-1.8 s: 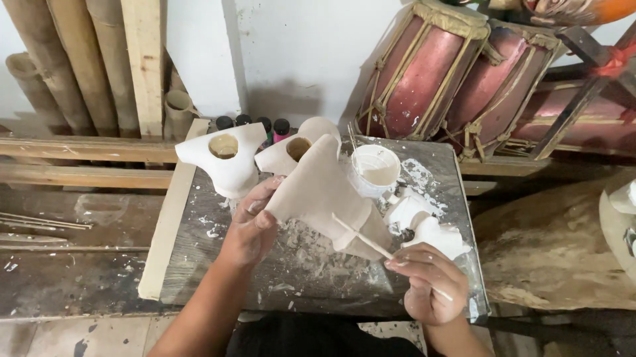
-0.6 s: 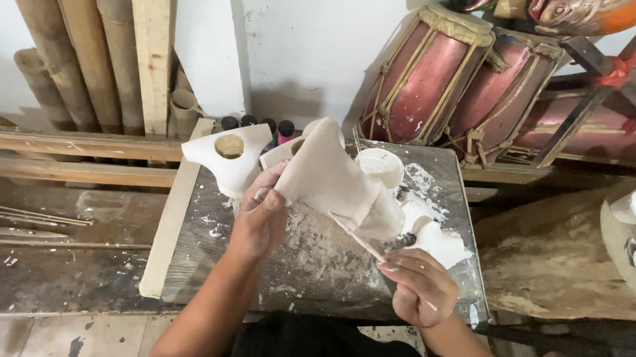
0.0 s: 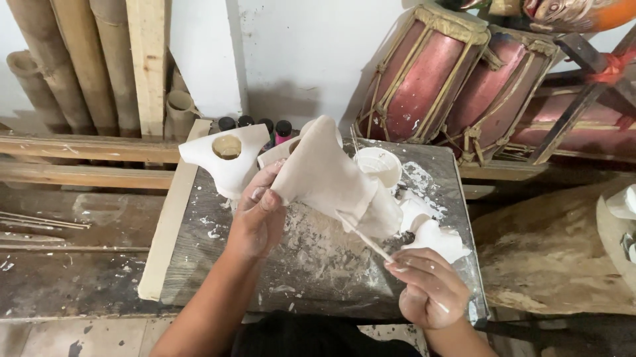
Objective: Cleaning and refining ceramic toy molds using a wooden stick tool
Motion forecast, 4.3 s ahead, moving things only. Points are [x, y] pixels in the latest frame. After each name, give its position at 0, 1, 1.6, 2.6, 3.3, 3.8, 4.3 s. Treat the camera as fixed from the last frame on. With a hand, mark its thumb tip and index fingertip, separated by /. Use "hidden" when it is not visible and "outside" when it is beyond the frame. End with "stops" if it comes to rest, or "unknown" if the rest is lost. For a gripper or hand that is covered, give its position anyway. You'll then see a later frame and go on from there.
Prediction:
white puppet torso: [331, 181] [327, 187] [325, 181] [315, 175] [326, 192] stops
thin stick brush: [391, 261] [403, 258] [366, 250] [385, 242] [441, 221] [409, 269] [417, 253]
left hand: [273, 193]/[284, 165] [268, 206]/[278, 171] [297, 230]/[287, 186] [274, 223]/[272, 177] [254, 213]/[277, 173] [261, 209]/[281, 175] [261, 206]/[280, 170]
right hand: [410, 289]/[394, 269] [419, 284]/[403, 265] [355, 244]/[358, 226] [398, 283]/[378, 252] [468, 234]/[451, 227] [433, 286]/[404, 274] [431, 265]/[419, 260]

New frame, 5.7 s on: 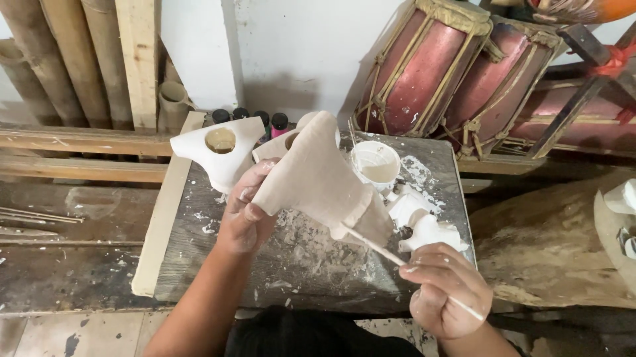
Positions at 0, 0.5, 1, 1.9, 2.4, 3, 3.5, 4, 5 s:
white puppet torso: [320, 182] [317, 185] [319, 192] [320, 192] [316, 198] [318, 204] [334, 234] [333, 237] [315, 234]
thin stick brush: [410, 270] [432, 230] [414, 262] [416, 252] [419, 261] [432, 245] [402, 173] [391, 173] [401, 173]
left hand: [255, 207]/[274, 167] [249, 209]/[270, 169] [246, 210]/[273, 172] [250, 214]/[272, 174] [244, 215]/[271, 173] [241, 222]/[273, 179] [306, 285]/[324, 233] [321, 294]/[327, 243] [305, 299]/[311, 229]
right hand: [424, 287]/[405, 271] [451, 242]/[429, 233] [434, 277]/[412, 268] [442, 269]/[420, 258] [441, 277]/[424, 268] [458, 265]/[441, 252] [406, 167]/[406, 166] [375, 173]/[383, 167] [397, 176]/[391, 165]

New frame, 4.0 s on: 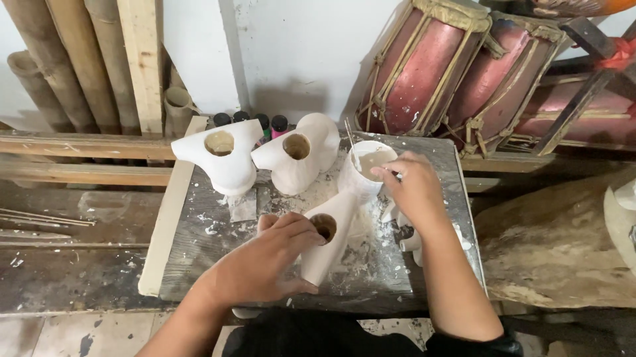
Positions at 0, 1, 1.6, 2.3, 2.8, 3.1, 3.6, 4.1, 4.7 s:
white puppet torso: [329, 236] [311, 234] [309, 237] [305, 231] [307, 234] [310, 234] [332, 227] [334, 189] [335, 219]
thin stick brush: [389, 172] [397, 171] [396, 175] [395, 181] [397, 176] [401, 182] [436, 187] [440, 204] [445, 215]
left hand: [317, 292]/[323, 242] [302, 297]/[308, 228] [285, 308]/[302, 228] [308, 286]/[296, 228] [267, 279]/[299, 223] [287, 279]/[307, 235] [267, 261]/[288, 199] [256, 204]/[281, 144] [257, 222]/[290, 169]
right hand: [372, 173]/[381, 166] [394, 174]/[388, 164] [399, 173]/[389, 169] [408, 175]/[396, 184] [422, 176]/[405, 181] [409, 174]/[406, 179] [464, 193]/[454, 182] [468, 217]/[461, 208] [462, 218]/[452, 218]

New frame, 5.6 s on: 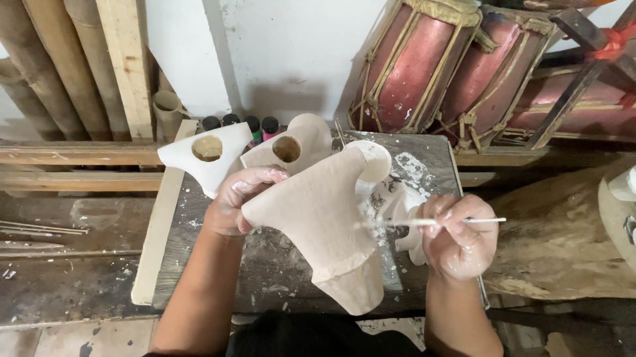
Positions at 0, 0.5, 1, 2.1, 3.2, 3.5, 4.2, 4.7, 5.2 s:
white puppet torso: [323, 223] [313, 223] [316, 223] [316, 222] [313, 223] [319, 218] [355, 230] [332, 230] [330, 231]
thin stick brush: [430, 222] [421, 226] [418, 208] [426, 221] [431, 228] [430, 223] [447, 217] [440, 205] [370, 239]
left hand: [243, 230]/[280, 176] [235, 223]/[272, 170] [234, 223]/[274, 169] [238, 224]/[275, 171] [235, 224]/[273, 171] [245, 234]/[277, 175] [321, 266]/[363, 255] [349, 277]/[345, 204] [333, 268]/[312, 197]
right hand: [452, 223]/[442, 226] [443, 226]/[434, 230] [439, 216]/[431, 215] [447, 222]/[438, 224] [448, 228]/[442, 232] [449, 225]/[443, 226] [478, 215]/[464, 219] [469, 223]/[451, 218] [343, 272]/[365, 256]

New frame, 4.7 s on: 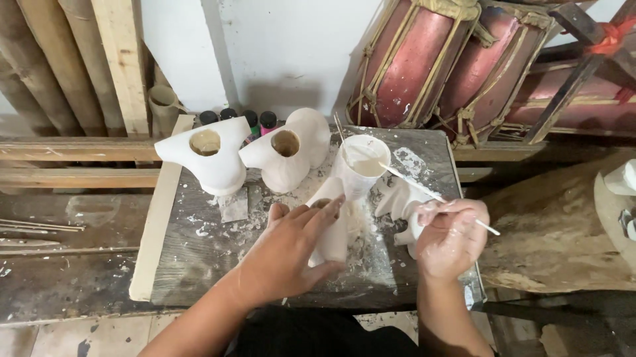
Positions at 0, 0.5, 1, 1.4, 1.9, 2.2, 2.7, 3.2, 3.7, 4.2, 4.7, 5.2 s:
white puppet torso: [329, 223] [327, 224] [340, 237] [345, 235] [347, 231] [353, 230] [363, 234] [476, 183] [458, 134] [437, 142] stops
thin stick brush: [437, 197] [367, 233] [399, 240] [401, 235] [418, 224] [432, 228] [429, 233] [554, 201] [515, 135] [488, 142] stops
left hand: [346, 270]/[342, 197] [331, 261]/[309, 190] [327, 280]/[325, 204] [300, 234]/[286, 180] [317, 234]/[312, 196] [321, 246]/[313, 203] [325, 265]/[321, 213] [440, 222]/[455, 143] [483, 98]/[450, 116] [460, 94]/[422, 126] [441, 103]/[417, 110] [445, 87]/[413, 108]
right hand: [467, 215]/[449, 211] [341, 265]/[362, 249] [350, 272]/[388, 265] [350, 263]/[390, 262] [365, 252]/[405, 245] [377, 244]/[420, 243] [403, 251]/[423, 252] [548, 234]/[541, 224] [518, 142]/[512, 143] [479, 141]/[488, 144] [470, 135]/[486, 142] [472, 129]/[487, 139]

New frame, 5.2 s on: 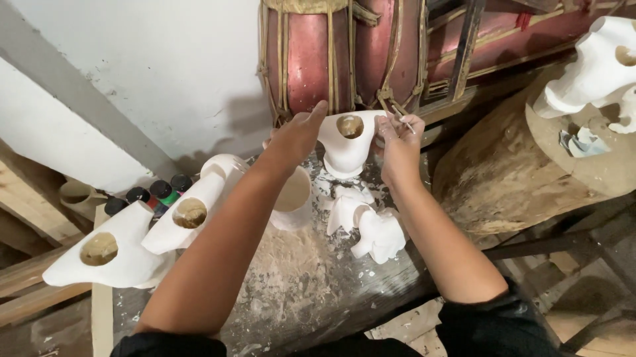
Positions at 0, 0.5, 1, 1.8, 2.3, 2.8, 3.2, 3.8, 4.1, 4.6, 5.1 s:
thin stick brush: [403, 118] [443, 150] [432, 201] [413, 224] [360, 198] [295, 185] [304, 184] [319, 183] [330, 187] stops
white carved puppet head: [380, 234] [380, 234] [377, 238] [375, 255] [290, 255] [268, 270] [269, 266] [254, 255] [269, 256] [250, 265] [279, 246]
left hand: [327, 94]/[317, 118] [376, 151]/[341, 126] [390, 272]/[365, 226] [370, 259]/[361, 252] [287, 272]/[301, 281] [258, 288]/[275, 276] [246, 281]/[263, 259] [275, 288]/[245, 251] [289, 289]/[263, 251] [279, 279]/[233, 263] [296, 261]/[255, 245]
right hand: [383, 115]/[402, 120] [416, 163]/[433, 156] [404, 220]/[416, 210] [389, 248]/[397, 239] [382, 214]/[361, 210] [295, 193]/[296, 193] [296, 199]/[295, 198] [318, 188]/[307, 186] [318, 191]/[319, 187] [349, 169]/[339, 179] [336, 176]/[334, 190]

